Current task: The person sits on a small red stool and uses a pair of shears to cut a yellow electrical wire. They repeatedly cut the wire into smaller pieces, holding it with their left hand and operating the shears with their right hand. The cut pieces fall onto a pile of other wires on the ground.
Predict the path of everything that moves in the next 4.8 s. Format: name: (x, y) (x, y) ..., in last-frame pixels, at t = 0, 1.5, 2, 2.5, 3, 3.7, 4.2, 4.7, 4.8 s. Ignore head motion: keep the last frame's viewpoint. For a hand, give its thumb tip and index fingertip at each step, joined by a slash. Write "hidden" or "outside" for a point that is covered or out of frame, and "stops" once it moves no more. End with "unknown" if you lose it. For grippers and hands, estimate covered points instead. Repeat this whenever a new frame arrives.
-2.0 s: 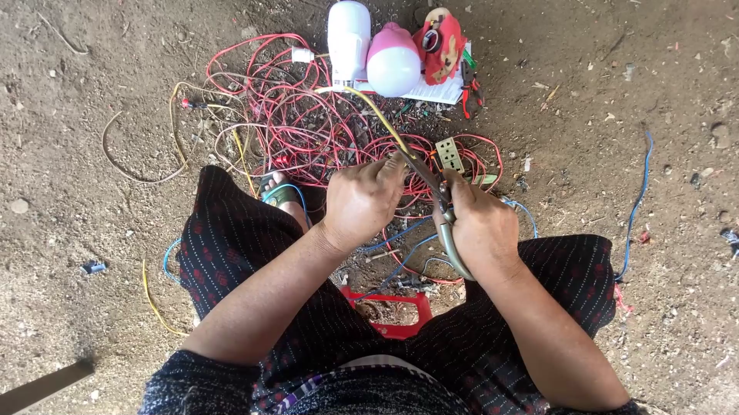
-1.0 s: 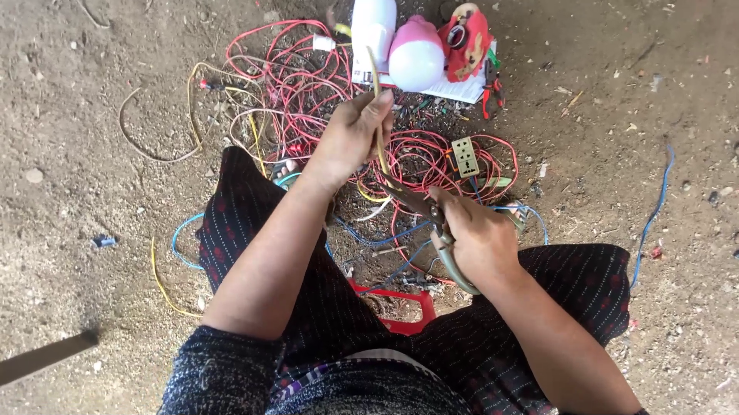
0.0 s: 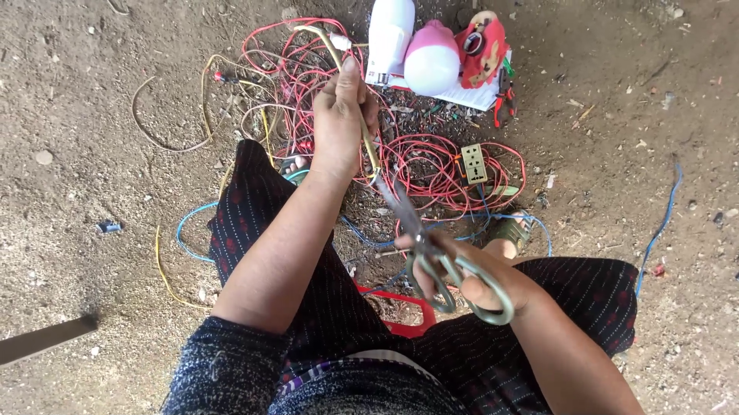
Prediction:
shears with gray-green handles: (425, 244) (421, 248) (418, 257) (416, 268) (412, 273) (471, 218) (468, 215) (475, 210) (496, 191)
short thick yellow wire: (352, 98) (355, 90) (379, 92) (414, 113) (452, 163) (451, 125) (455, 122) (429, 99) (434, 108)
left hand: (348, 64)/(357, 100) (357, 73)/(369, 109) (384, 91)/(385, 124) (410, 120)/(410, 159) (458, 170)/(428, 199) (443, 158)/(446, 152) (426, 133)/(437, 133) (402, 118)/(417, 123) (409, 119)/(427, 124)
right hand: (471, 277)/(397, 240) (440, 258)/(395, 257) (439, 264)/(397, 276) (429, 271)/(405, 290) (424, 276)/(407, 295) (485, 219)/(450, 233) (483, 211)/(442, 230) (467, 242)/(447, 193) (451, 215)/(480, 162)

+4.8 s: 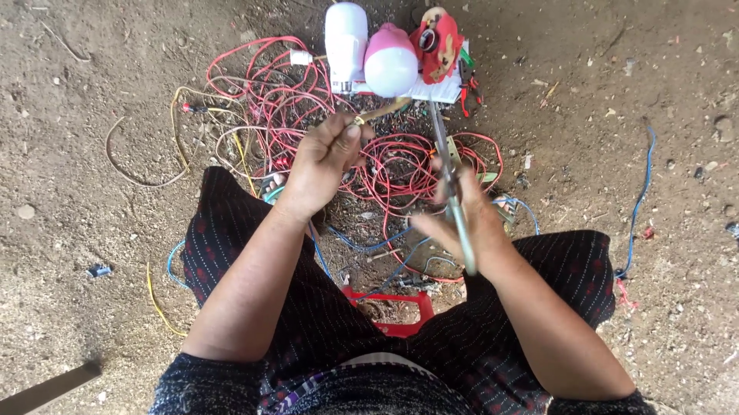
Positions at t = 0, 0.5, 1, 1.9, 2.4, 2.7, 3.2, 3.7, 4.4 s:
shears with gray-green handles: (450, 184) (439, 183) (441, 193) (435, 194) (435, 196) (435, 200) (432, 202) (437, 190) (440, 189)
short thick yellow wire: (374, 114) (410, 148) (403, 166) (400, 168) (395, 178) (398, 189) (392, 173) (401, 124) (401, 124)
left hand: (352, 129)/(371, 131) (378, 155)/(391, 164) (381, 162)/(395, 173) (382, 168)/(390, 182) (373, 175)/(380, 189) (371, 176)/(385, 187) (378, 167)/(389, 184) (387, 158)/(391, 159) (386, 156)/(390, 157)
right hand: (410, 215)/(432, 159) (415, 207)/(443, 147) (422, 211)/(441, 160) (415, 247)/(440, 148) (413, 219)/(431, 156) (422, 207)/(429, 162) (419, 218)/(425, 174) (407, 238)/(437, 156) (411, 225)/(443, 150)

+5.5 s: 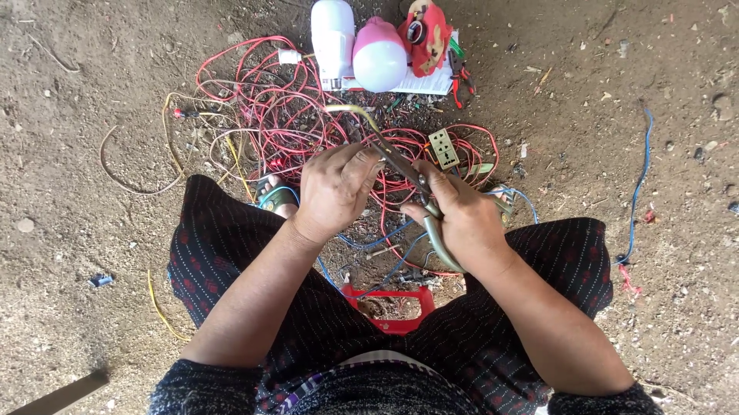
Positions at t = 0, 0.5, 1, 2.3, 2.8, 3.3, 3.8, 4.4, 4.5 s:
shears with gray-green handles: (425, 189) (434, 185) (476, 147) (500, 148) (438, 161) (443, 157) (440, 178) (424, 176) (422, 180)
short thick yellow wire: (373, 127) (388, 137) (420, 155) (454, 120) (420, 94) (432, 101) (407, 111) (384, 104) (384, 102)
left hand: (374, 163)/(379, 155) (369, 155)/(378, 154) (378, 171)/(395, 176) (413, 195)/(426, 195) (389, 178)/(395, 180) (387, 176)/(400, 175) (387, 176)/(398, 174) (370, 162)/(380, 160) (369, 164)/(378, 165)
right hand: (409, 207)/(421, 157) (416, 196)/(423, 159) (469, 155)/(454, 150) (467, 157)/(495, 120) (410, 205)/(440, 129) (416, 196)/(447, 130) (424, 193)/(445, 140) (407, 230)/(428, 142) (404, 235)/(421, 144)

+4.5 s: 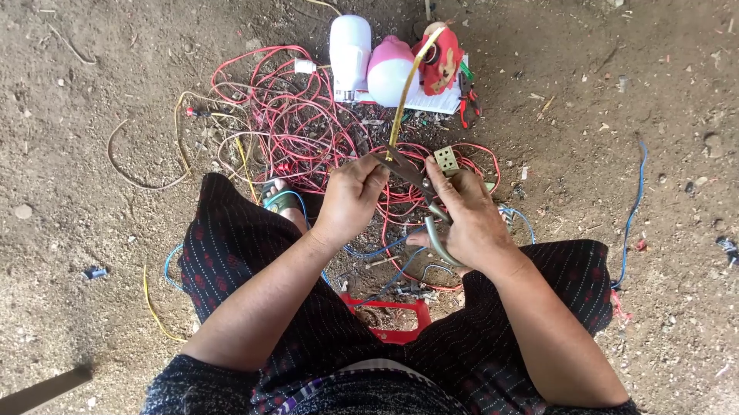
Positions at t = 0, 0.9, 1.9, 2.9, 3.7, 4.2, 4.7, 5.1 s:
shears with gray-green handles: (430, 190) (438, 203) (433, 194) (438, 200) (525, 151) (505, 177) (508, 174) (511, 173)
short thick yellow wire: (400, 113) (395, 121) (400, 125) (409, 143) (490, 161) (488, 163) (488, 164) (492, 158)
left hand: (381, 172)/(389, 173) (379, 177)/(388, 177) (382, 174)/(389, 173) (386, 176)/(397, 174) (427, 204)/(441, 213) (433, 202)/(436, 223) (442, 217)/(450, 215) (441, 221)/(455, 229)
right hand: (409, 243)/(432, 155) (419, 213)/(433, 170) (412, 238)/(435, 156) (435, 202)/(438, 179) (495, 162)/(508, 133) (474, 172)/(505, 140) (481, 171)/(510, 140) (484, 169)/(510, 137)

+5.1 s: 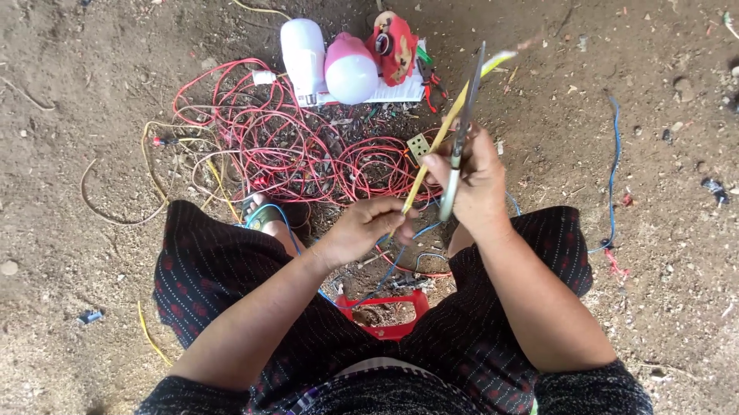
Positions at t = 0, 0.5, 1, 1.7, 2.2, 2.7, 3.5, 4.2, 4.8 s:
shears with gray-green handles: (456, 157) (422, 170) (394, 192) (395, 199) (398, 185) (398, 186) (398, 185) (399, 188) (400, 208)
short thick yellow wire: (436, 145) (336, 121) (319, 139) (347, 125) (330, 115) (316, 115) (330, 123) (349, 136) (305, 126)
left hand: (401, 214)/(416, 221) (363, 195)/(370, 182) (367, 196)/(369, 187) (371, 198)/(378, 188) (341, 180)/(347, 173) (327, 177)/(336, 159) (342, 185)/(346, 170) (351, 193)/(355, 176) (335, 174)/(335, 160)
right hand: (430, 157)/(447, 122) (402, 191)/(403, 137) (385, 208)/(384, 182) (380, 212)/(382, 174) (401, 211)/(394, 161) (386, 200)/(396, 156) (387, 197)/(390, 143) (379, 216)/(385, 166) (401, 228)/(389, 204)

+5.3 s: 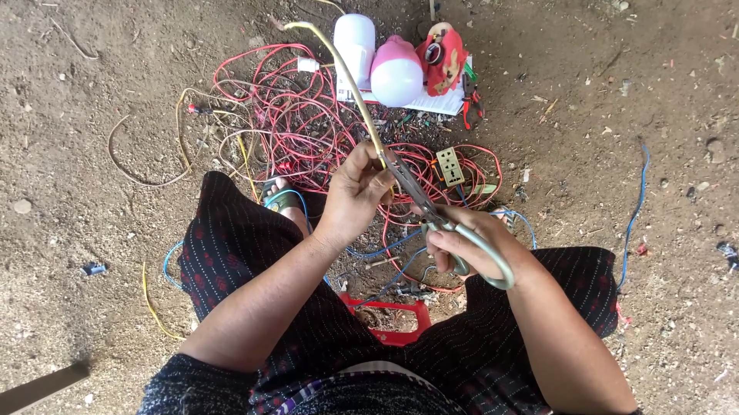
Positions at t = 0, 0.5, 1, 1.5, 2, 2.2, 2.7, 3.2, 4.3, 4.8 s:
shears with gray-green handles: (434, 219) (427, 221) (425, 227) (425, 232) (392, 249) (382, 255) (374, 262) (383, 261) (383, 262) (388, 256)
short thick yellow wire: (364, 111) (371, 108) (374, 107) (355, 110) (283, 133) (265, 128) (270, 124) (312, 129) (330, 137) (295, 122)
left hand: (388, 171)/(391, 161) (387, 169)/(389, 162) (384, 169)/(383, 169) (366, 170)/(378, 153) (258, 96)/(283, 134) (246, 95)/(270, 138) (279, 109)/(289, 149) (329, 126)/(329, 170) (345, 141)/(342, 182) (290, 105)/(312, 140)
right hand: (437, 238)/(422, 215) (425, 236)/(410, 223) (426, 240)/(407, 230) (422, 244)/(403, 228) (392, 252)/(379, 244) (373, 276)/(370, 242) (373, 273)/(349, 263) (384, 264)/(372, 269) (379, 267)/(373, 276) (380, 273)/(380, 270)

